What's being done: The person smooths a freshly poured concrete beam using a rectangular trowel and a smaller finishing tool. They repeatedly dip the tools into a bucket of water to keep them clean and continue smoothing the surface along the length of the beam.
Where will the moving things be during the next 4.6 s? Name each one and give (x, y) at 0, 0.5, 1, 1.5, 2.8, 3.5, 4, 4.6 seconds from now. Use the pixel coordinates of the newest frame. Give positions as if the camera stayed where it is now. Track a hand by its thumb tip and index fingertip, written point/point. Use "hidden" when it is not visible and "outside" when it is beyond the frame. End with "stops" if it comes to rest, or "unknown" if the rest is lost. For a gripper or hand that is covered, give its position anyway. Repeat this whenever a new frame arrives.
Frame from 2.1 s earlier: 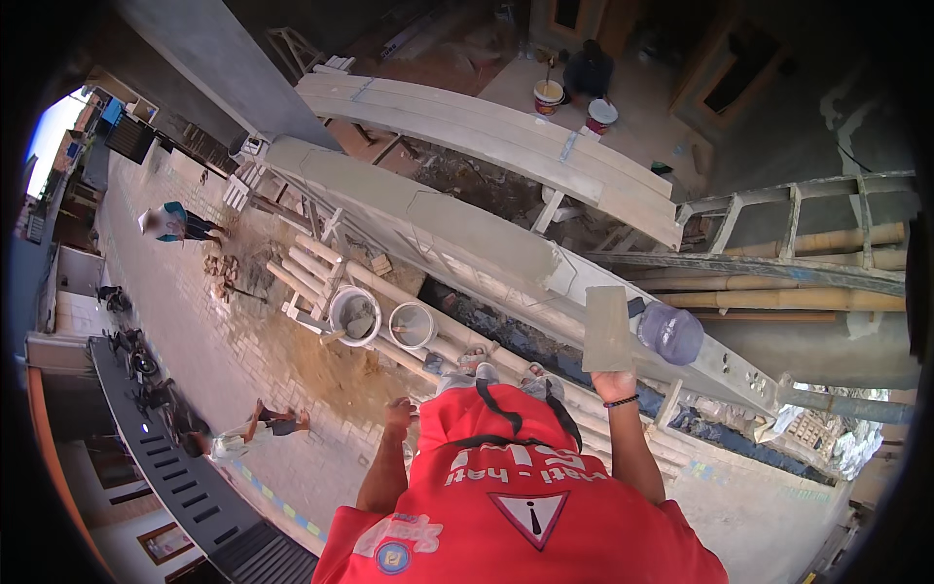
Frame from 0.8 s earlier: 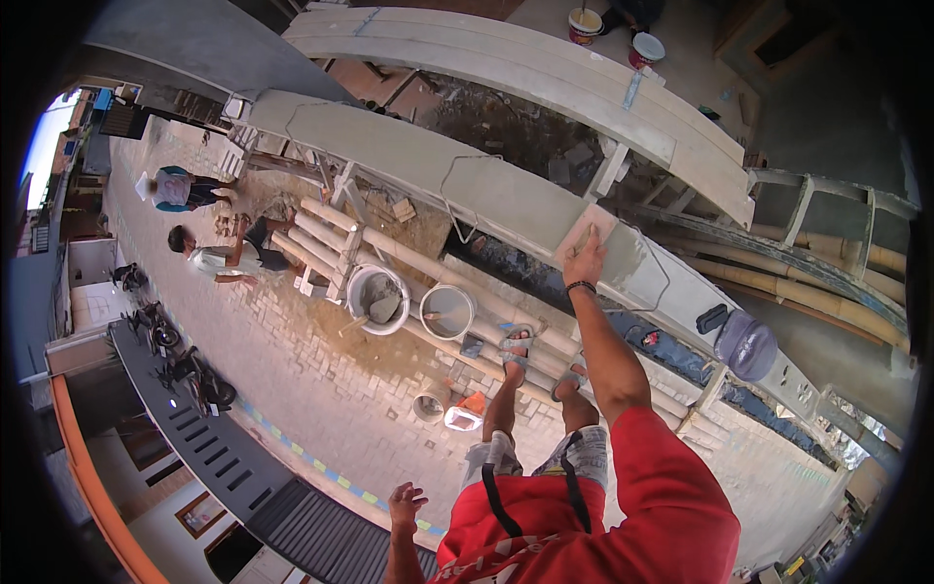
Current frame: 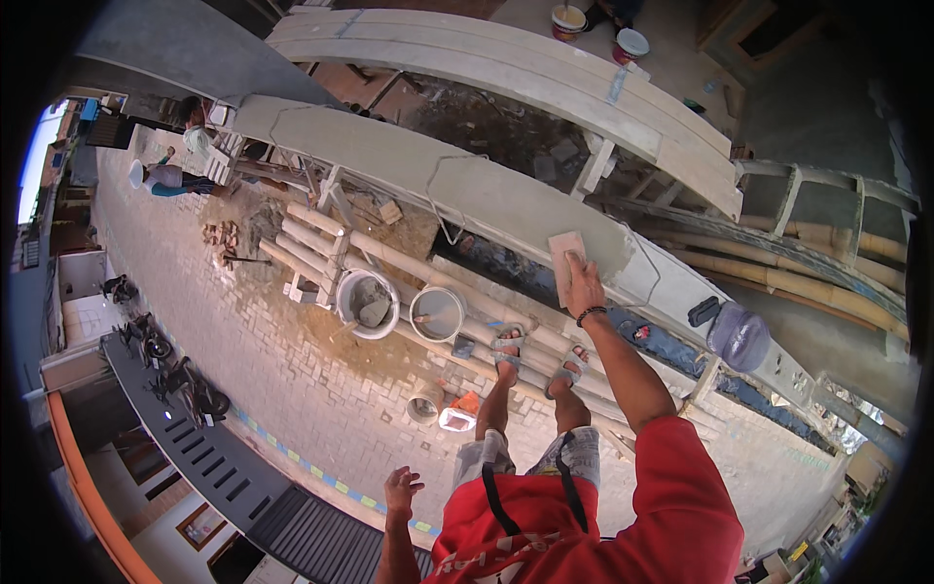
rectangular wooden trowel: (569, 267) (581, 317) (584, 263) (569, 265) (532, 290) (592, 250) (603, 269) (583, 270)
left hand: (406, 473)/(408, 467) (408, 464)/(410, 459) (403, 470)/(404, 464) (399, 453)/(402, 447) (418, 456)/(420, 450) (411, 463)/(413, 457) (417, 445)/(418, 439) (410, 455)/(412, 449)
right hand: (572, 286)/(570, 252) (570, 331)/(587, 303) (581, 269)/(600, 250) (569, 277)/(589, 253) (546, 295)/(547, 274) (583, 256)/(600, 236) (597, 279)/(613, 258) (582, 278)/(600, 257)

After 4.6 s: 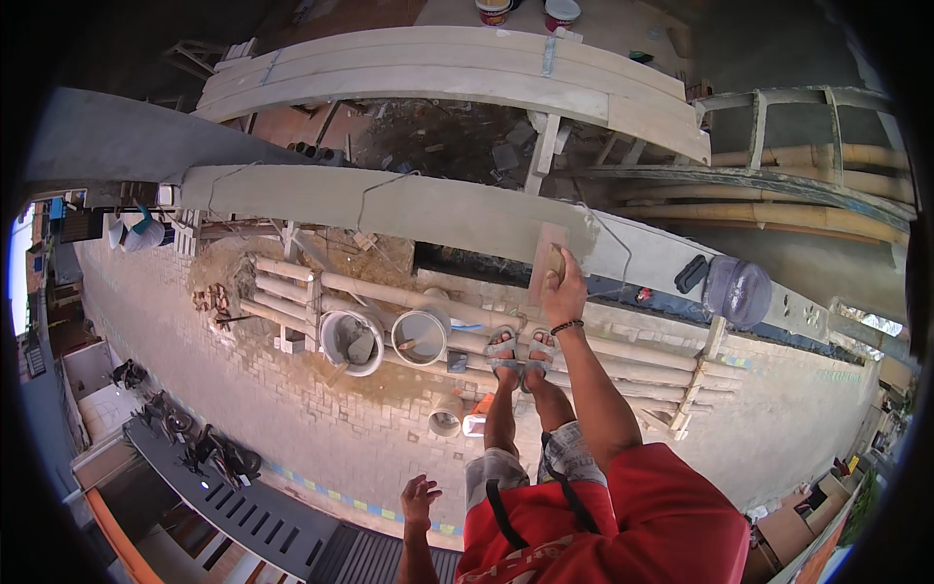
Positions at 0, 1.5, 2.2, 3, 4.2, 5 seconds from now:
rectangular wooden trowel: (549, 264) (572, 250) (548, 285) (564, 257) (513, 222) (566, 309)
left hand: (422, 483)/(424, 476) (414, 472)/(415, 465) (409, 467)/(411, 461) (407, 462)/(408, 456) (449, 481)/(451, 475) (449, 466)/(450, 458)
right hand: (551, 273)/(564, 246) (568, 264)/(576, 237) (539, 294)/(552, 269) (558, 267)/(573, 242) (520, 216)/(524, 193) (583, 304)/(567, 292)

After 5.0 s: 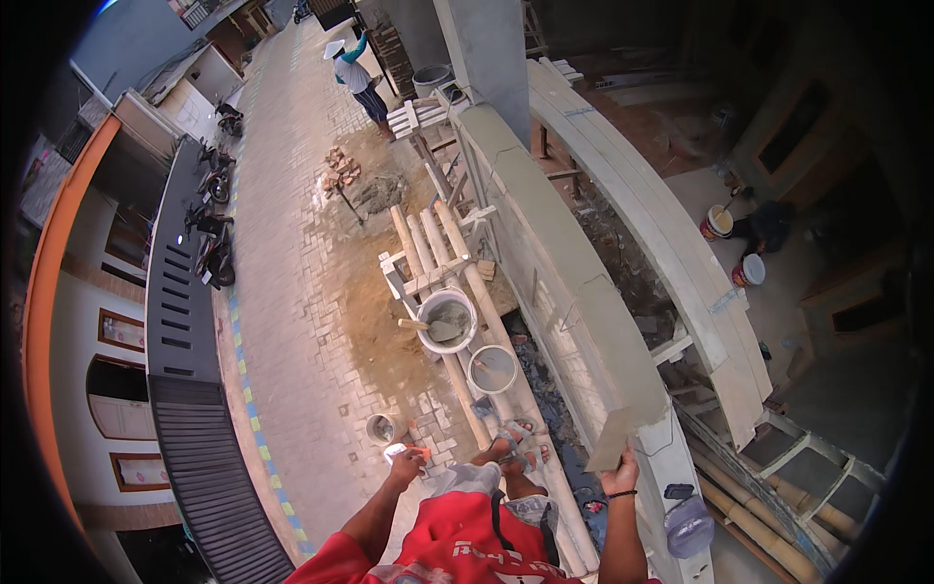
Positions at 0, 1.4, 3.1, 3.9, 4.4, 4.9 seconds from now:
rectangular wooden trowel: (611, 439) (616, 517) (612, 531) (604, 529) stops
left hand: (421, 456)/(424, 453) (457, 393)/(457, 387) (478, 386)/(485, 382) (461, 373)/(461, 372) (463, 371)/(464, 370) (465, 380)/(469, 375)
right hand: (624, 445)/(620, 432) (619, 526)/(627, 513) (614, 541)/(623, 529) (604, 542)/(613, 527) (599, 536)/(606, 521) (605, 538)/(614, 525)

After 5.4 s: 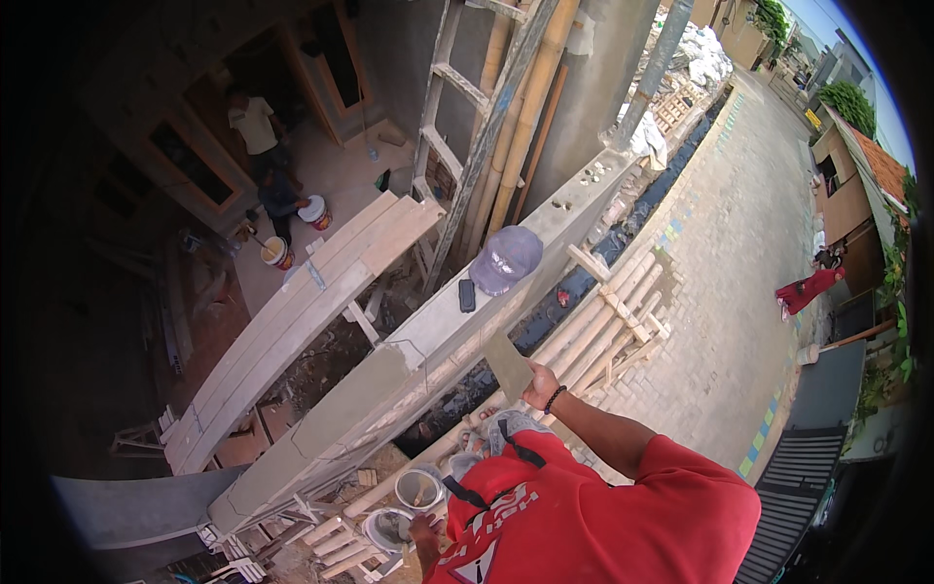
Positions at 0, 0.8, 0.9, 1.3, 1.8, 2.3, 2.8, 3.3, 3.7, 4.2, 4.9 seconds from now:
rectangular wooden trowel: (508, 365) (502, 363) (505, 364) (500, 364) (491, 357) (483, 351) (466, 357) (465, 349) (458, 354) stops
left hand: (428, 514)/(423, 512) (433, 516)/(425, 507) (428, 514)/(424, 509) (426, 517)/(428, 515) (451, 525)/(453, 523) (477, 522)/(477, 519) (490, 514)/(485, 512) (490, 510)/(485, 507) (488, 513)/(488, 511) stops
right hand: (521, 359)/(507, 356) (517, 355)/(503, 352) (518, 357)/(504, 353) (515, 358)/(500, 354) (506, 350)/(491, 354) (493, 340)/(481, 344) (474, 343)/(462, 348) (473, 338)/(459, 343) (470, 340)/(456, 347) stops

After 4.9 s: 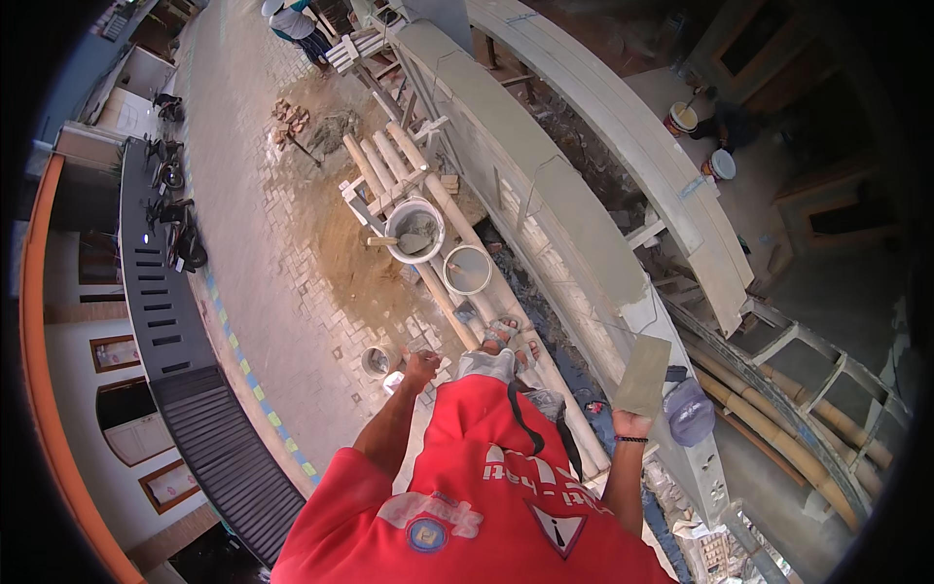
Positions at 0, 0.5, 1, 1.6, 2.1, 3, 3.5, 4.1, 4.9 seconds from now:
rectangular wooden trowel: (642, 377) (614, 377) (552, 379) (544, 375) (528, 375) (558, 400) (559, 399) (545, 367) (571, 364)
small dark sponge block: (466, 311) (466, 311) (466, 311) (466, 311) (480, 324) (527, 405) (527, 396) (528, 384) (528, 384)
left hand: (440, 355)/(439, 358) (444, 377)/(443, 380) (460, 354)/(453, 351) (463, 335)/(451, 315) (482, 333)/(469, 316) (521, 417)/(531, 406) (522, 410)/(522, 407) (531, 369)/(533, 363) (471, 336)/(462, 331)
right hand: (654, 389)/(648, 373) (631, 388)/(618, 373) (565, 386)/(554, 375) (552, 381)/(544, 375) (538, 379)/(530, 371) (556, 410)/(552, 401) (558, 403)/(552, 394) (550, 369)/(542, 360) (582, 375)/(574, 361)

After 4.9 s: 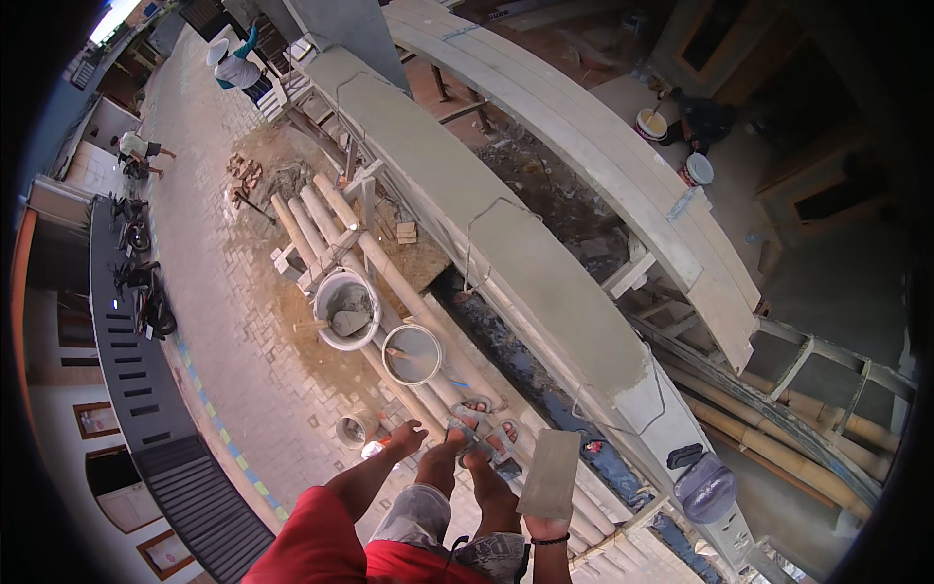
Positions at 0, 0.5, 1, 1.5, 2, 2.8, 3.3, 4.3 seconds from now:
rectangular wooden trowel: (550, 473) (599, 415) (609, 397) (551, 440) (502, 421) (579, 377) (600, 357) (561, 402)
left hand: (428, 432)/(418, 424) (362, 470)/(359, 467) (335, 458)/(335, 455) (342, 417)/(345, 413) (417, 406)/(424, 396) (384, 410)/(389, 401) (371, 414)/(377, 407) (366, 406)/(369, 401)
right hand: (567, 486)/(555, 469) (604, 433)/(606, 412) (613, 418)/(619, 397) (564, 458)/(561, 438) (520, 440)/(508, 419) (561, 386)/(597, 377) (581, 369)/(614, 356) (561, 419)/(583, 400)

